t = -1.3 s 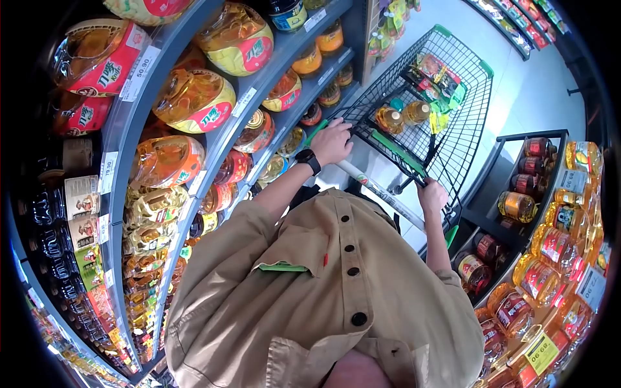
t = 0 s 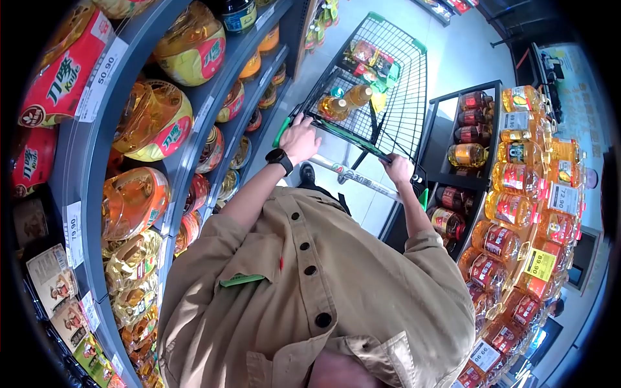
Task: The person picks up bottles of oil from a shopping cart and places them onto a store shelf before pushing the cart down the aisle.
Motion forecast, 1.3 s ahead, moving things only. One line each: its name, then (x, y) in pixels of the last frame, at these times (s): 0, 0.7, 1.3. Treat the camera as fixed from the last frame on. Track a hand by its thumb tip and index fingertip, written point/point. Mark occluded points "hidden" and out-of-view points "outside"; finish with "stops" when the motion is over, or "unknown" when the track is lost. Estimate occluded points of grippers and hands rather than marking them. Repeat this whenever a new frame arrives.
black wire shopping cart with green trim: (369, 102) (351, 104) (359, 100)
left hand: (318, 140)/(308, 136) (301, 143)/(293, 137) (328, 117)/(319, 114)
right hand: (379, 159)/(386, 159) (369, 166)/(376, 163) (376, 155)/(378, 144)

